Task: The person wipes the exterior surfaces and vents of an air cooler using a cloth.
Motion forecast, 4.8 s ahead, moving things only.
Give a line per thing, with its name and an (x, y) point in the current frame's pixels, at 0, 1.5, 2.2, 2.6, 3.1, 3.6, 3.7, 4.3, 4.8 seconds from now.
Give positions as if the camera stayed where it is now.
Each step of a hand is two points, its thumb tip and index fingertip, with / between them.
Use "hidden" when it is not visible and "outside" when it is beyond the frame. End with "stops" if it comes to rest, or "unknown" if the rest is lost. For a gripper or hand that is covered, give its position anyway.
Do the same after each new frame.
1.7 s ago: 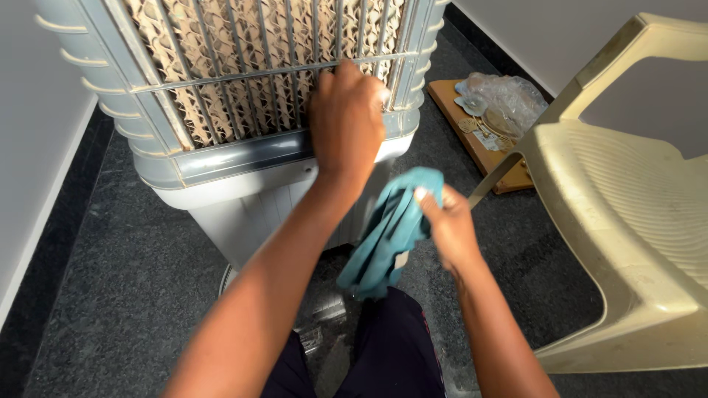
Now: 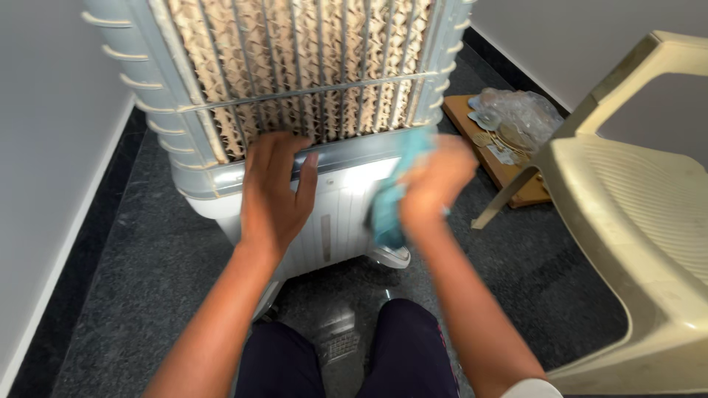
teal cloth: (396, 193) (340, 200) (246, 228) (334, 216) (282, 232) (357, 208) (358, 211) (372, 221) (371, 224)
left hand: (308, 151)/(301, 139) (214, 166)/(221, 183) (153, 152)/(150, 144) (280, 226)/(274, 225) (255, 166)/(258, 161) (309, 151)/(304, 136) (313, 151)/(307, 135) (309, 149)/(301, 134) (309, 154)/(298, 140)
right hand: (438, 162)/(432, 151) (281, 218)/(262, 190) (258, 192)/(241, 178) (356, 169)/(353, 147) (314, 205)/(319, 181) (393, 174)/(397, 162) (407, 172)/(401, 156) (410, 178)/(399, 159) (345, 218)/(339, 200)

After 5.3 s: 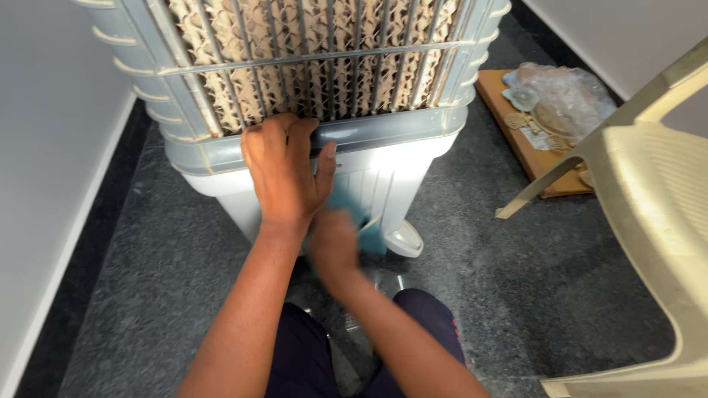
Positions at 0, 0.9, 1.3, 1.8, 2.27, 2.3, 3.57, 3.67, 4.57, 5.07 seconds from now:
teal cloth: (356, 221) (380, 249) (338, 239) (348, 231) (352, 240) (352, 247) (357, 244) (357, 268) (390, 232) (379, 224)
left hand: (333, 143)/(313, 123) (331, 142)/(312, 126) (330, 136)/(312, 119) (328, 134)/(311, 120) (330, 135)/(312, 119) (330, 135)/(312, 119) (321, 135)/(306, 120) (321, 134)/(307, 120) unknown
right hand: (318, 224)/(320, 217) (351, 246)/(348, 225) (352, 237)/(350, 211) (354, 243)/(352, 217) (359, 233)/(363, 208) (359, 239)/(363, 212) (375, 230)/(372, 193) (379, 255)/(373, 216) (355, 210)/(365, 216) (351, 204)/(361, 209)

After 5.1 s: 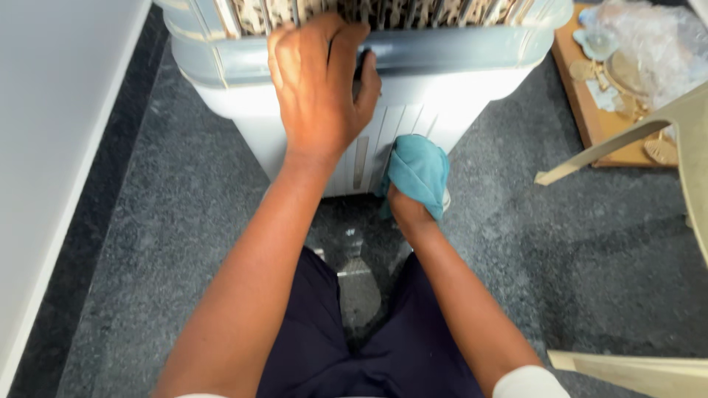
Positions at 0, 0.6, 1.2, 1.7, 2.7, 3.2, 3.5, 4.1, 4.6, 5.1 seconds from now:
teal cloth: (418, 174) (424, 154) (414, 164) (398, 181) (395, 149) (381, 140) (378, 141) (377, 180) (370, 152) (358, 180)
left hand: (367, 56)/(363, 25) (373, 54)/(367, 23) (370, 50)/(363, 20) (359, 19)/outside (354, 5)/outside (353, 6)/outside (349, 2)/outside (348, 5)/outside (352, 10)/outside (353, 1)/outside
right hand: (390, 148)/(400, 154) (394, 130)/(403, 135) (379, 134)/(389, 138) (366, 160)/(376, 161) (366, 125)/(377, 126) (344, 115)/(355, 117) (345, 122)/(354, 124) (355, 162)/(353, 168) (342, 138)/(342, 142) (338, 168)/(339, 170)

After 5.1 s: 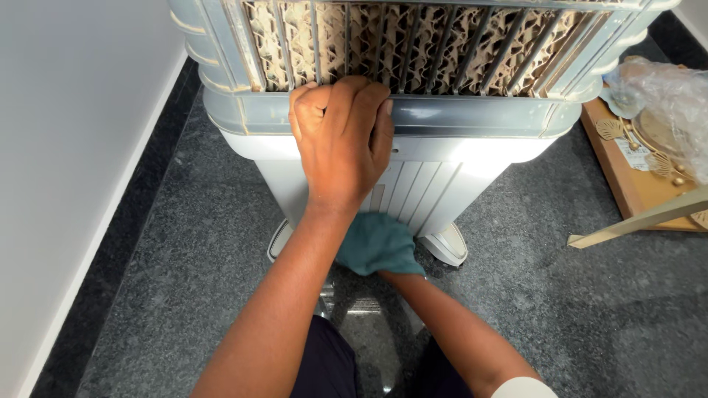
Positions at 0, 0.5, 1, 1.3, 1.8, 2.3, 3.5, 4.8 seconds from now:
teal cloth: (376, 244) (374, 220) (364, 215) (362, 226) (374, 205) (383, 205) (371, 207) (362, 239)
left hand: (387, 99)/(383, 89) (374, 108)/(389, 90) (360, 107)/(387, 86) (362, 100)/(384, 77) (358, 107)/(383, 76) (362, 93)/(393, 65) (338, 217)/(327, 175) (302, 192)/(260, 180)
right hand: (357, 231)/(357, 233) (346, 207)/(348, 206) (326, 198)/(330, 196) (317, 213)/(322, 209) (332, 184)/(338, 180) (343, 179)/(352, 172) (347, 211)/(351, 184) (347, 245)/(340, 226)

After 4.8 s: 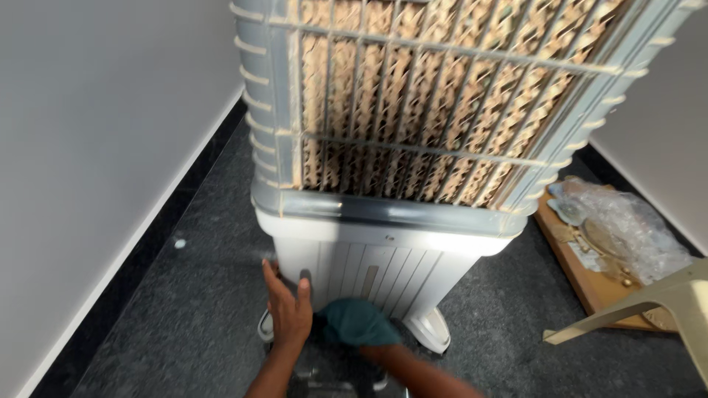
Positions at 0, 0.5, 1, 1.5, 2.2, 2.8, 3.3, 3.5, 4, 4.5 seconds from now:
teal cloth: (356, 323) (341, 319) (342, 312) (296, 306) (301, 294) (339, 270) (308, 289) (272, 255) (307, 256) (314, 247)
left hand: (304, 276)/(264, 263) (287, 275)/(272, 258) (291, 275)/(271, 258) (293, 311)/(286, 294) (284, 320)/(278, 303) (294, 319)/(281, 289) (291, 325)/(277, 303) (290, 320)/(276, 298) (294, 322)/(277, 293) (295, 321)/(279, 290)
right hand: (343, 328)/(336, 309) (335, 320)/(327, 302) (323, 309)/(315, 292) (308, 305)/(300, 290) (309, 296)/(302, 282) (334, 282)/(332, 267) (307, 301)/(304, 287) (275, 263)/(273, 248) (302, 251)/(301, 237) (299, 251)/(300, 238)

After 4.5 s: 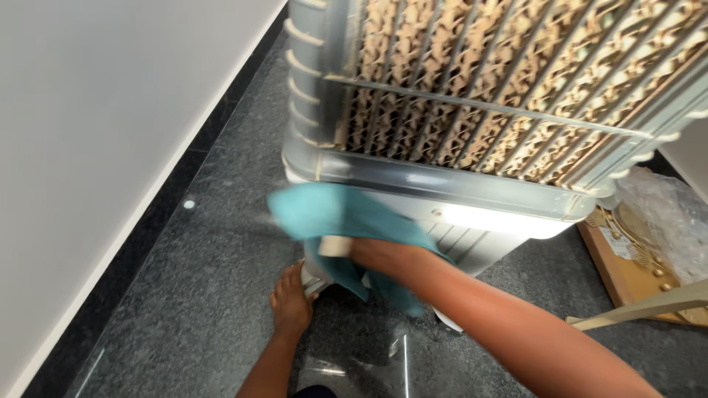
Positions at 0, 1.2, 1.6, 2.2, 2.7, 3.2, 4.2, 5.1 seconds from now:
teal cloth: (345, 221) (499, 249) (462, 268) (494, 263) (512, 266) (488, 272) (498, 278) (488, 274)
left hand: (315, 294)/(300, 261) (324, 295)/(310, 261) (324, 292)/(309, 257) (324, 291)/(308, 257) (528, 219)/(540, 177) (535, 206)/(528, 180) (531, 208)/(527, 187) (532, 202)/(529, 185)
right hand: (329, 224)/(330, 209) (464, 232)/(497, 203) (460, 240)/(487, 228) (536, 240)/(547, 226) (563, 233)/(550, 234) (551, 220)/(545, 233) (575, 228)/(570, 229) (567, 218)/(566, 231)

